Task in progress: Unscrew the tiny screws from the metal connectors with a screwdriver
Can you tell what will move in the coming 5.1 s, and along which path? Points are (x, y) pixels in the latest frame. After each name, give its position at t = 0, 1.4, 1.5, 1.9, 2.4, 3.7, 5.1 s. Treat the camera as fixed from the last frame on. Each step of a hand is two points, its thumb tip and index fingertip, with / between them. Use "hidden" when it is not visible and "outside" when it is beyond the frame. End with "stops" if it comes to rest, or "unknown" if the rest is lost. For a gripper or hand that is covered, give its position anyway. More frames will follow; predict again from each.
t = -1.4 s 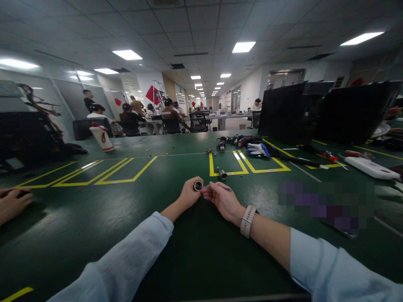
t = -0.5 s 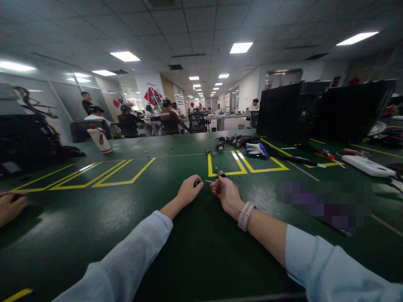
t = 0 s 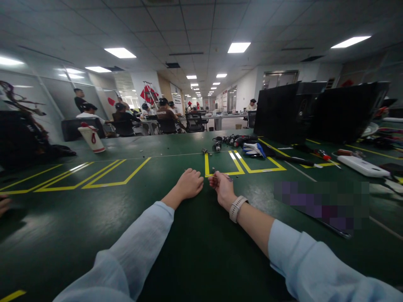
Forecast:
purple-handled screwdriver: (217, 177) (220, 179) (220, 179) (217, 177) (216, 184) (214, 207) (224, 181)
round metal connector: hidden (190, 184) (190, 185) (187, 188) (189, 191) (192, 200) (190, 198)
left hand: (203, 184)/(200, 184) (194, 188)/(192, 182) (193, 189)/(193, 182) (191, 193)/(190, 182) (190, 195)/(189, 184) (194, 199)/(196, 191) (192, 197)/(192, 189)
right hand: (215, 173)/(215, 174) (212, 176)/(212, 181) (211, 176)/(212, 182) (211, 177)/(212, 182) (213, 174)/(210, 183) (199, 199)/(201, 213) (212, 177)/(213, 185)

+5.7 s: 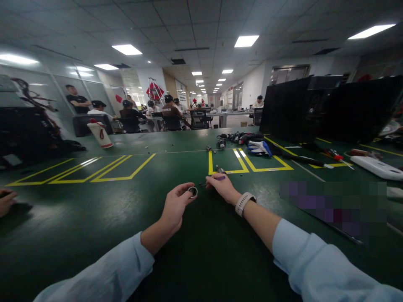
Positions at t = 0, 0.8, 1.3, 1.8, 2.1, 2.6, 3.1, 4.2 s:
round metal connector: (193, 192) (195, 195) (196, 196) (197, 197) stops
left hand: (194, 191)/(194, 184) (196, 196)/(197, 187) (197, 197)/(198, 188) stops
right hand: (205, 177)/(207, 184) (210, 176)/(212, 187) (209, 178)/(212, 188) (197, 188)/(208, 194) (198, 186)/(205, 201) (205, 178)/(205, 196) (205, 183)/(206, 194) (207, 177)/(215, 189)

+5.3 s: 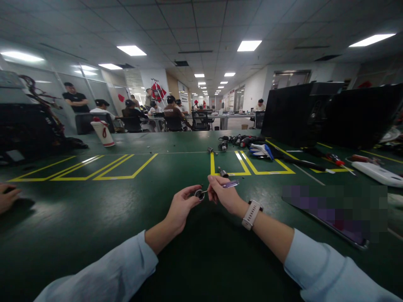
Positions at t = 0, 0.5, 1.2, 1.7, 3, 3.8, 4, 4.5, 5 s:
purple-handled screwdriver: (224, 186) (216, 196) (225, 180) (213, 176) (225, 199) stops
right hand: (208, 177)/(209, 191) (201, 187)/(205, 201) (214, 169)/(212, 183) (204, 169)/(206, 179) (209, 189)/(209, 200) stops

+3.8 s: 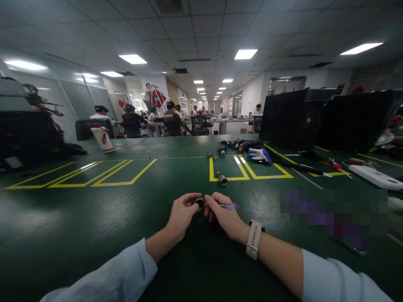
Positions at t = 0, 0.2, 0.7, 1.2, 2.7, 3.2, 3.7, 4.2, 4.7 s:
purple-handled screwdriver: (223, 206) (221, 206) (221, 205) (222, 206) (222, 208) (220, 212) (223, 202) (213, 186) (207, 186)
round metal connector: (200, 203) (200, 204) (201, 202) (200, 201) (201, 203) (200, 203) (198, 200) (187, 180) (188, 183)
left hand: (201, 206)/(202, 195) (201, 206)/(203, 195) (202, 209)/(203, 195) (202, 206)/(202, 192) (202, 204)/(205, 193) (202, 202)/(205, 194) (199, 198)/(202, 191) (191, 185)/(190, 177) (196, 187)/(192, 185)
right hand: (206, 196)/(206, 207) (205, 197)/(206, 208) (204, 197)/(207, 207) (206, 196)/(208, 207) (206, 197)/(207, 210) (204, 201)/(205, 213) (207, 194)/(209, 204) (211, 180)/(205, 184) (200, 183)/(202, 186)

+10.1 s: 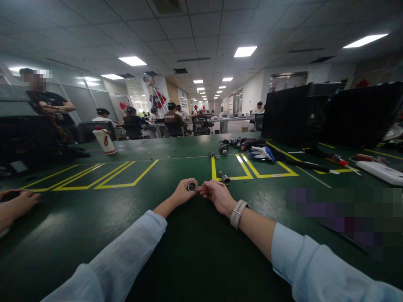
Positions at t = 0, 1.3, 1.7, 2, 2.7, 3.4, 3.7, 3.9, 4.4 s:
purple-handled screwdriver: (210, 186) (210, 188) (210, 187) (211, 184) (208, 188) (261, 168) (257, 171) (258, 170) (253, 171)
round metal connector: (191, 186) (193, 188) (192, 188) (190, 187) (199, 188) hidden hidden hidden hidden
left hand: (200, 190)/(196, 190) (203, 191)/(197, 192) (204, 192)/(197, 193) (202, 191)/(196, 190) (205, 195)/(207, 175) (221, 183)/(220, 170) (234, 184)/(234, 176) (228, 183)/(232, 182) (216, 223)/(222, 216)
right hand: (204, 182)/(205, 186) (205, 184)/(207, 189) (205, 183)/(207, 188) (207, 181)/(208, 186) (200, 194)/(201, 189) (259, 170)/(260, 164) (258, 175)/(257, 170) (256, 174)/(258, 169) (248, 171)/(251, 164)

